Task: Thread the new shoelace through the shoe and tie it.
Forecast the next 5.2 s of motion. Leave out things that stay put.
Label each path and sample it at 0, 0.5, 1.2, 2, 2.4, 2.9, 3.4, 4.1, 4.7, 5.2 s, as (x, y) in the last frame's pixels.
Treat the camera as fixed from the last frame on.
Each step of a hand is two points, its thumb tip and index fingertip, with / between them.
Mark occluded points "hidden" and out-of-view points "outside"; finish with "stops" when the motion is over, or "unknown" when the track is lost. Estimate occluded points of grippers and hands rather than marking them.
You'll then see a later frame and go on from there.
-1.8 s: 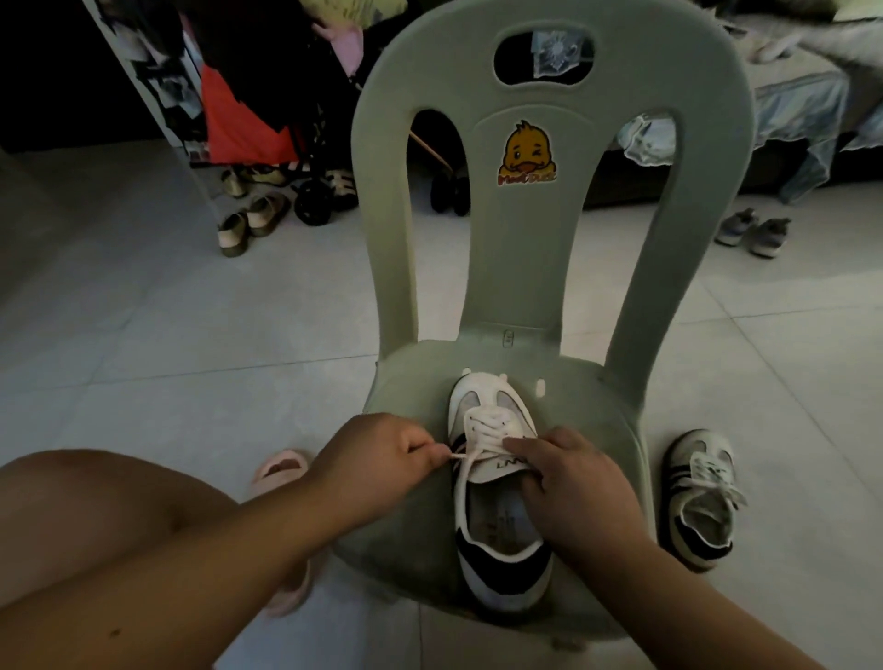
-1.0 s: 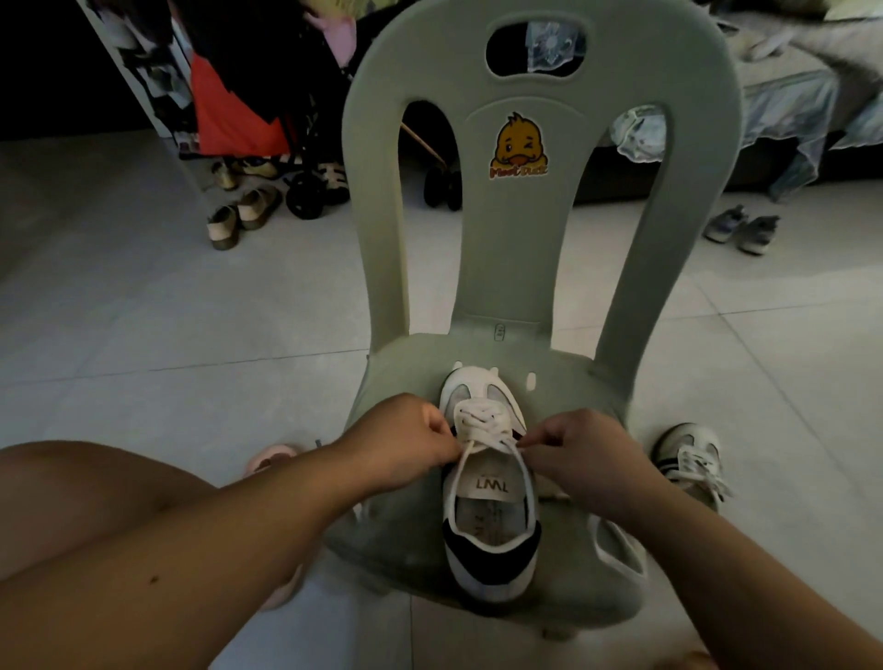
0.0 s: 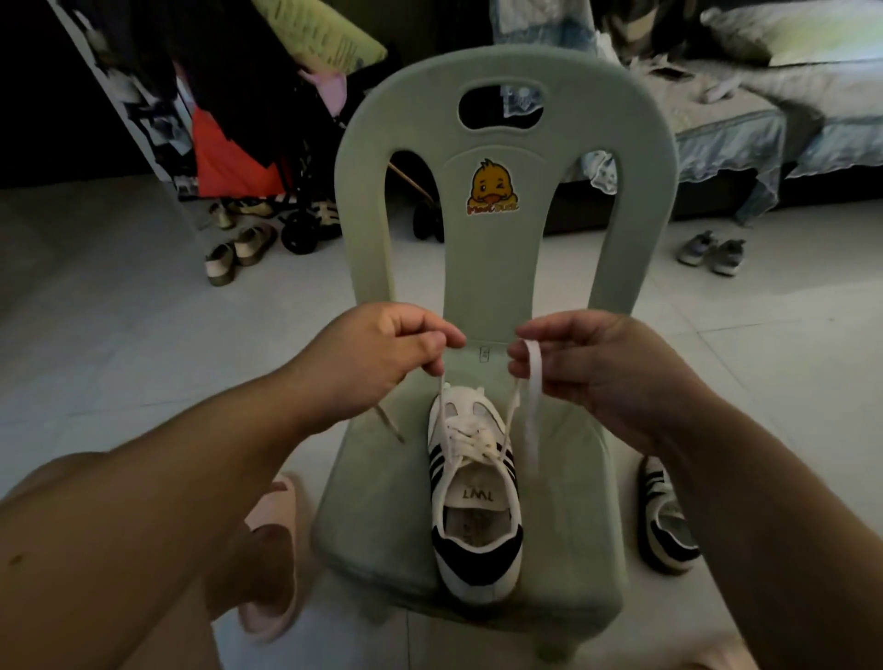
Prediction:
white shoelace: (473, 439) (468, 431) (472, 441) (452, 431) (454, 427) (474, 431) (469, 452) (470, 450) (469, 449) (465, 457)
left hand: (442, 329)/(469, 339) (435, 265)/(465, 269) (502, 359)/(500, 392) (467, 350)/(459, 377) (471, 372)/(479, 392) (432, 394)/(431, 411) (450, 463)/(438, 466) (453, 472)/(444, 474) (461, 480)/(455, 477) (435, 450)/(429, 469)
right hand: (528, 365)/(514, 343) (464, 313)/(463, 335) (494, 358)/(476, 382) (460, 372)/(459, 347) (456, 374)/(441, 355) (582, 365)/(571, 381) (499, 435)/(511, 480) (492, 423)/(481, 445) (486, 442)/(476, 443) (485, 427)/(469, 441)

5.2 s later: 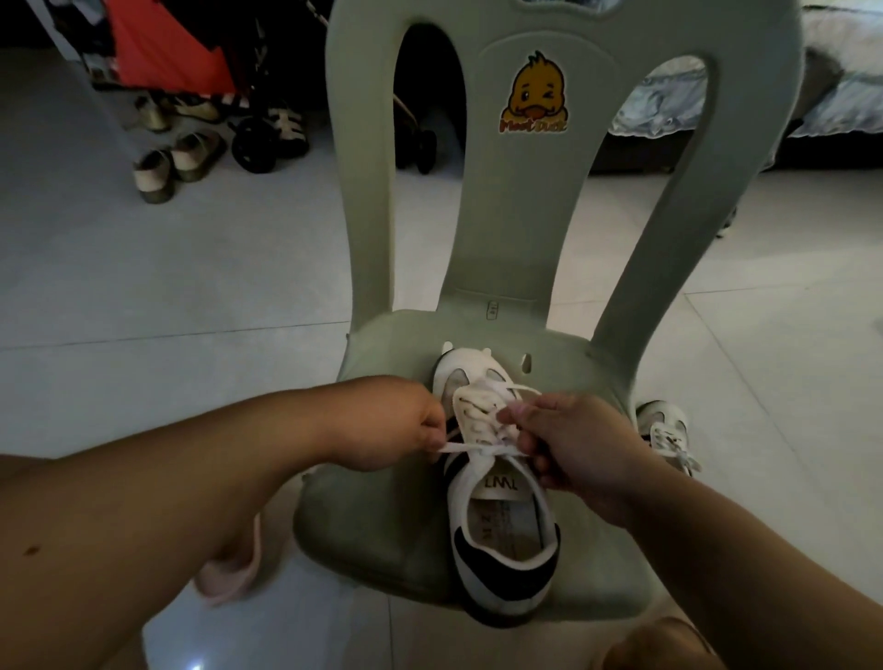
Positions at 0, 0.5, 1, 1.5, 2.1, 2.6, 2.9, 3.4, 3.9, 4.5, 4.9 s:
white shoelace: (487, 439) (485, 423) (506, 417) (496, 420) (507, 440) (500, 425) (492, 435) (494, 441) (488, 417) (493, 403) (508, 438)
left hand: (451, 429)/(441, 450) (544, 382)/(539, 375) (513, 422)/(505, 439) (503, 413)/(493, 423) (519, 447)/(496, 450) (501, 440)/(457, 468) (462, 445)/(408, 469) (452, 437)/(412, 458) (478, 314)/(501, 339) (536, 357)/(545, 368) (512, 416)/(514, 437)
right hand: (512, 405)/(492, 420) (479, 415)/(486, 456) (504, 412)/(507, 430) (496, 411)/(487, 423) (489, 434)/(492, 442) (502, 385)/(508, 418) (550, 353)/(539, 369) (583, 373)/(576, 384) (488, 363)/(485, 380) (468, 427)/(471, 456) (503, 393)/(494, 421)

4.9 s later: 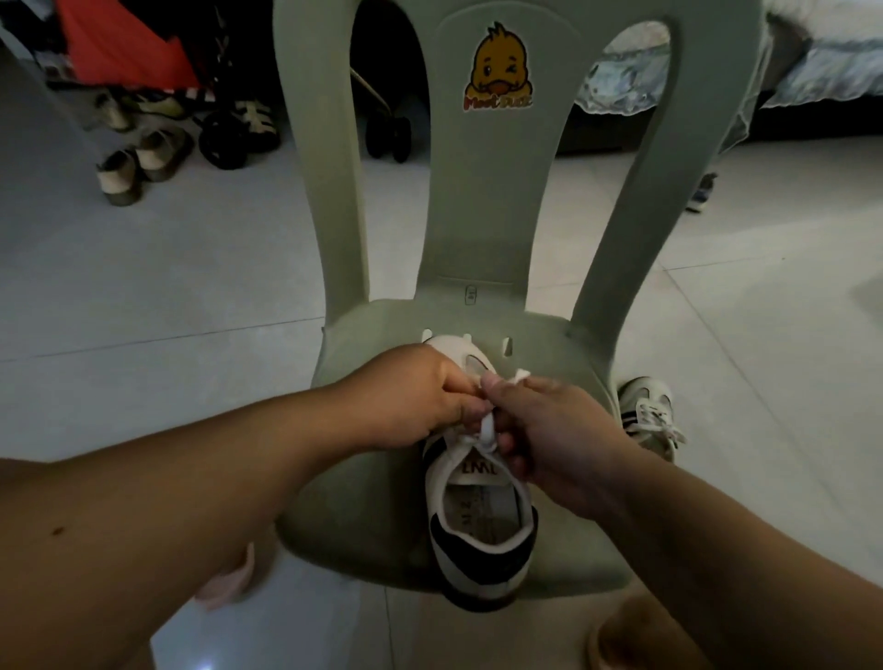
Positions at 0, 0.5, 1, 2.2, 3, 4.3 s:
white sneaker with black stripes: (476, 472) (476, 472) (493, 508) (474, 443) (475, 440) (492, 412)
white shoelace: (487, 421) (482, 405) (483, 439) (476, 387) (471, 401) (470, 399)
left hand: (490, 399)/(492, 420) (486, 390)/(483, 408) (483, 397)/(475, 386) (472, 392)/(447, 412) (465, 423)/(444, 403) (450, 410)/(464, 348)
right hand: (480, 377)/(473, 405) (478, 393)/(458, 393) (465, 426)/(487, 445) (481, 361)/(483, 354) (528, 379)/(518, 386) (512, 385)/(514, 317)

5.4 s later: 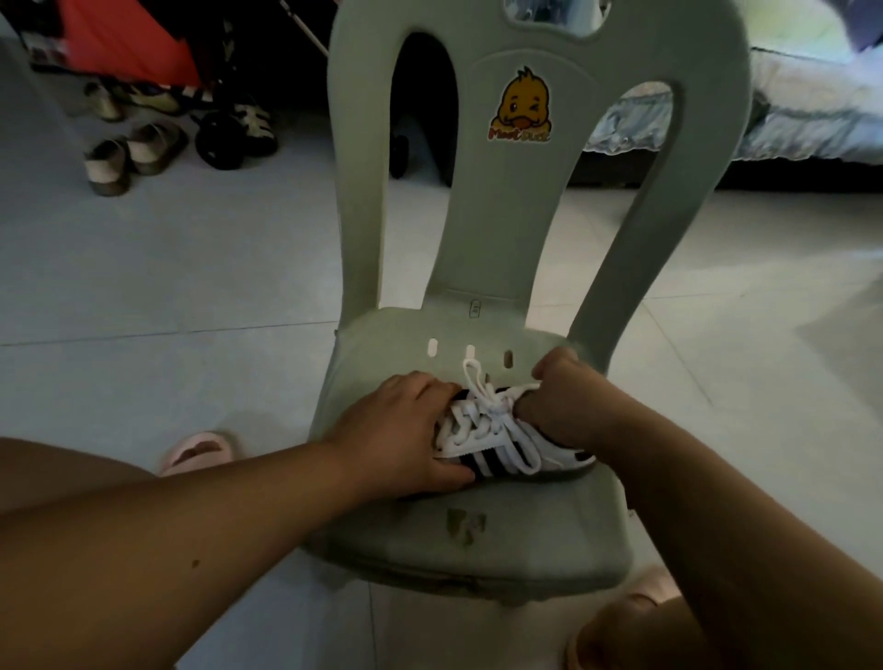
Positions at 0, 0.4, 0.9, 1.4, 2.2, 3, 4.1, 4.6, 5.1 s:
white sneaker with black stripes: (497, 439) (475, 428) (475, 458) (476, 459) (497, 457) (498, 449) stops
white shoelace: (493, 414) (493, 414) (493, 414) (476, 429) (496, 428) (499, 417) (498, 407) (499, 399) (494, 392)
left hand: (479, 471)/(467, 381) (490, 467)/(436, 389) (487, 436)/(488, 366) (496, 395)/(479, 368) (501, 398)/(482, 410) (487, 384)/(481, 384) (492, 382)/(485, 379) (485, 381)/(482, 382) (482, 367)/(477, 375)
right hand: (519, 395)/(533, 366) (506, 365)/(506, 343) (495, 387)/(478, 367) (483, 436)/(491, 433) (503, 448)/(509, 450) (513, 457)/(513, 436) (503, 404)/(494, 398) (506, 398)/(493, 384) (492, 385)/(495, 394)

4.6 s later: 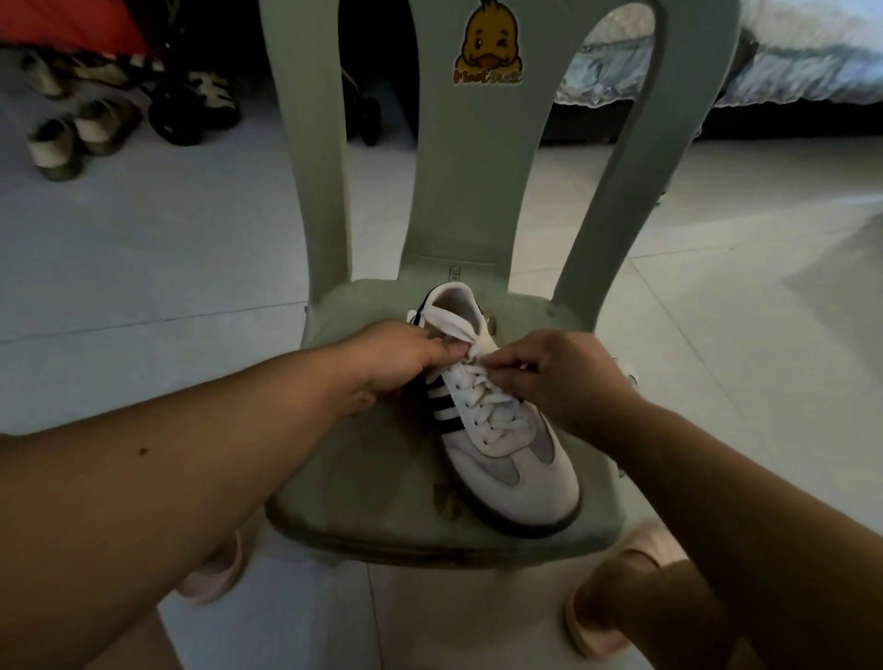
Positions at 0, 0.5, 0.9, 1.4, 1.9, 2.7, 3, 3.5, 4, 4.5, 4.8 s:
white sneaker with black stripes: (488, 410) (487, 415) (477, 412) (465, 413) (477, 412) (454, 417) (453, 419) (432, 437) (486, 377) (560, 368) (562, 370)
white shoelace: (476, 367) (468, 360) (472, 394) stops
left hand: (466, 350)/(464, 351) (461, 336)/(458, 345) (450, 349)/(437, 348) (425, 334)/(434, 355) (432, 350)/(443, 362) (417, 358)/(425, 395) (417, 387)/(422, 405) (326, 415)/(347, 416) (482, 400)/(468, 381) (540, 424)/(522, 404) (512, 442)/(519, 409)
right hand: (489, 367)/(475, 353) (472, 354)/(476, 363) (485, 397)/(485, 364) (471, 449)/(492, 349) (479, 466)/(503, 355) (500, 469)/(465, 391) (506, 472)/(498, 366) (525, 490)/(517, 396) (648, 497)/(655, 430) (627, 474)/(631, 439) (607, 457)/(613, 426)

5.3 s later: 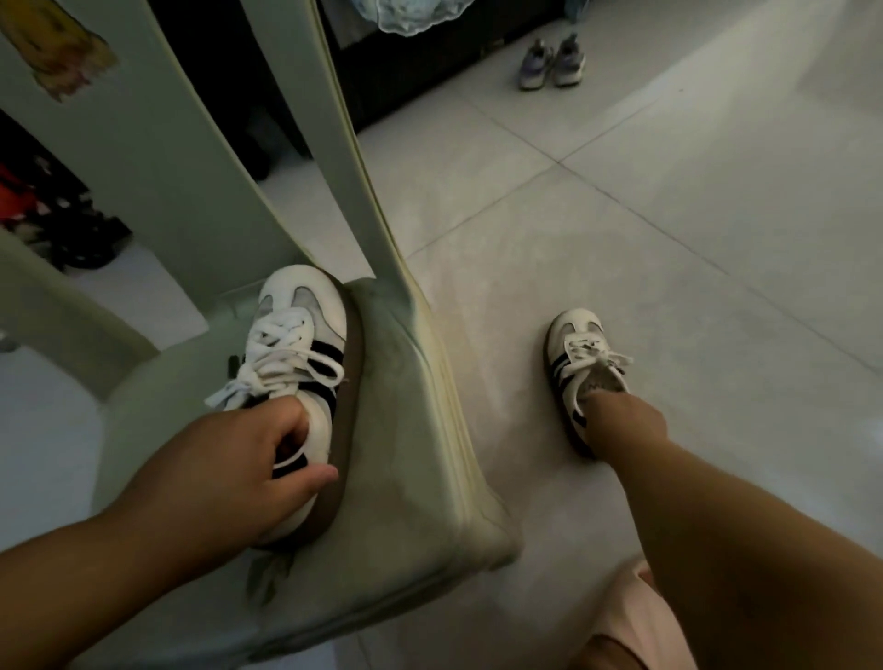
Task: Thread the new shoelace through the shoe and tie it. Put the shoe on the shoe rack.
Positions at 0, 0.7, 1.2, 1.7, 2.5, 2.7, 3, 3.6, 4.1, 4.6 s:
white sneaker with black stripes: (294, 394) (142, 507) outside (140, 442) outside hidden outside (29, 458) outside hidden
white sneaker with black stripes: (585, 376) (432, 306) outside (80, 475) outside hidden outside outside outside hidden
left hand: (339, 471)/(285, 461) (189, 503)/(206, 451) outside (73, 596)/(106, 507) outside unknown
right hand: (584, 416)/(586, 406) (460, 277)/(428, 232) outside (57, 593)/(91, 529) outside unknown

